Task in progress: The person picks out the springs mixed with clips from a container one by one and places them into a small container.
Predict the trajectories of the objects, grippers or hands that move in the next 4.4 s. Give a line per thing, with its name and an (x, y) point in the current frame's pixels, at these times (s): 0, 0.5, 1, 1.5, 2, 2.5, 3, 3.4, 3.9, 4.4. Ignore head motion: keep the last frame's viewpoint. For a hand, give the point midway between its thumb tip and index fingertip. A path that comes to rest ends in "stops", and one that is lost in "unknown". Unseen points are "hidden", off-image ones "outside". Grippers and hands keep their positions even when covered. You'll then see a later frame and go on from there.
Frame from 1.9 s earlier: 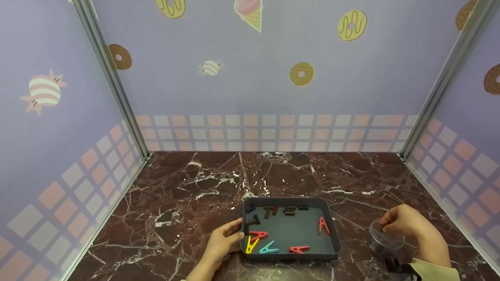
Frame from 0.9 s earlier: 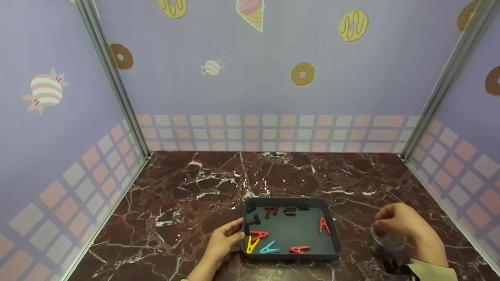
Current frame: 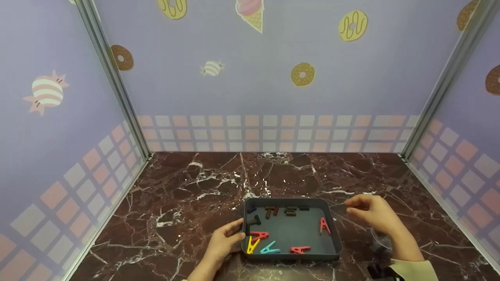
dark metal spring: (304, 208) (304, 208) (304, 208) (304, 209) (308, 212) (309, 211) (313, 211) (319, 213) (332, 213) (355, 212)
right hand: (343, 204) (319, 205) (305, 210) (303, 206) (306, 210) (305, 210) (310, 209) (315, 211) (327, 211) (349, 210)

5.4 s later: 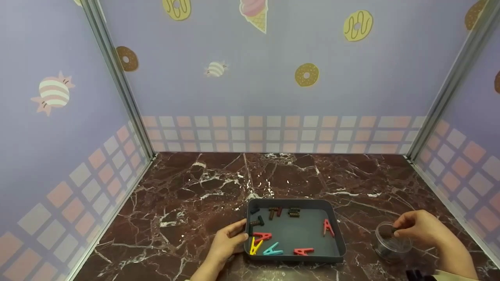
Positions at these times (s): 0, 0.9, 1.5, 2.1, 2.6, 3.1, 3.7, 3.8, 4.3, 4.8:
dark metal spring: (394, 232) (399, 243) stops
right hand: (391, 228) (392, 226) (381, 217) (366, 209) (351, 207) (337, 204) (308, 202) (304, 203) (293, 210) (293, 212)

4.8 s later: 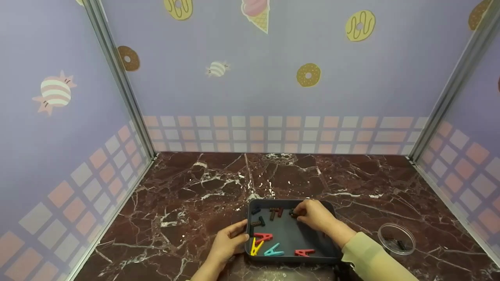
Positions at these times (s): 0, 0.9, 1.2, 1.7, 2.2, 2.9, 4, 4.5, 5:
brown metal spring: (295, 216) (301, 221) (305, 219) (314, 220) (326, 218) (363, 213) (400, 234) (398, 238) hidden
right hand: (294, 213) (299, 219) (303, 218) (310, 218) (322, 215) (357, 212) (398, 231) (398, 231) (384, 212)

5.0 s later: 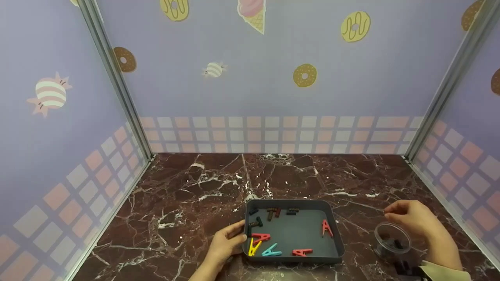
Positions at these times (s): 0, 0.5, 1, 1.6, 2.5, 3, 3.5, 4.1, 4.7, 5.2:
black metal spring: (291, 213) (291, 213) (291, 213) (291, 213) (291, 213) (291, 213) (292, 216) (294, 219) (300, 216) (315, 215)
right hand: (381, 211) (361, 198) (348, 195) (329, 194) (298, 200) (290, 208) (289, 212) (292, 215) (298, 213) (310, 212)

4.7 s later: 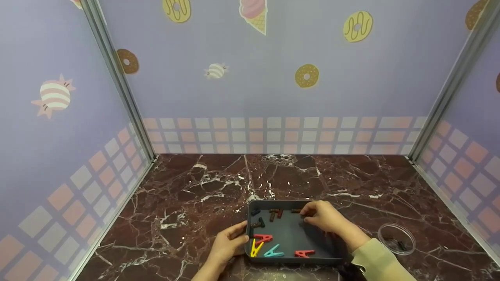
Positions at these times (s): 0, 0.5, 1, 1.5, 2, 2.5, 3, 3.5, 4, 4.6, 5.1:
black metal spring: (302, 217) (317, 216) (333, 217) (354, 216) (382, 224) (386, 233) (387, 235) hidden hidden hidden hidden
right hand: (300, 214) (313, 213) (328, 214) (347, 214) (377, 222) (382, 230) (383, 229) (375, 221) (362, 217) (347, 211) (335, 207)

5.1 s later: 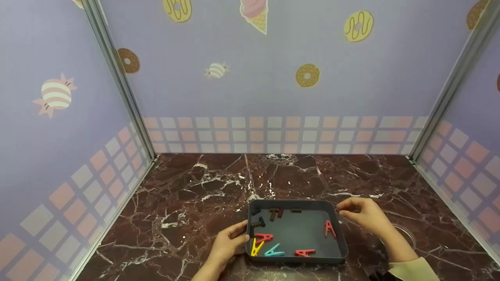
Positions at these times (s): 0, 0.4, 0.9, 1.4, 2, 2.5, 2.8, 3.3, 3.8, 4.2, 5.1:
brown metal spring: (296, 212) (296, 212) (296, 212) (296, 212) (297, 212) (300, 216) (302, 217) (302, 216) (309, 213) (320, 214) (367, 217)
right hand: (335, 206) (323, 205) (307, 208) (296, 211) (294, 212) (297, 213) (299, 215) (300, 213) (306, 212) (316, 212) (361, 216)

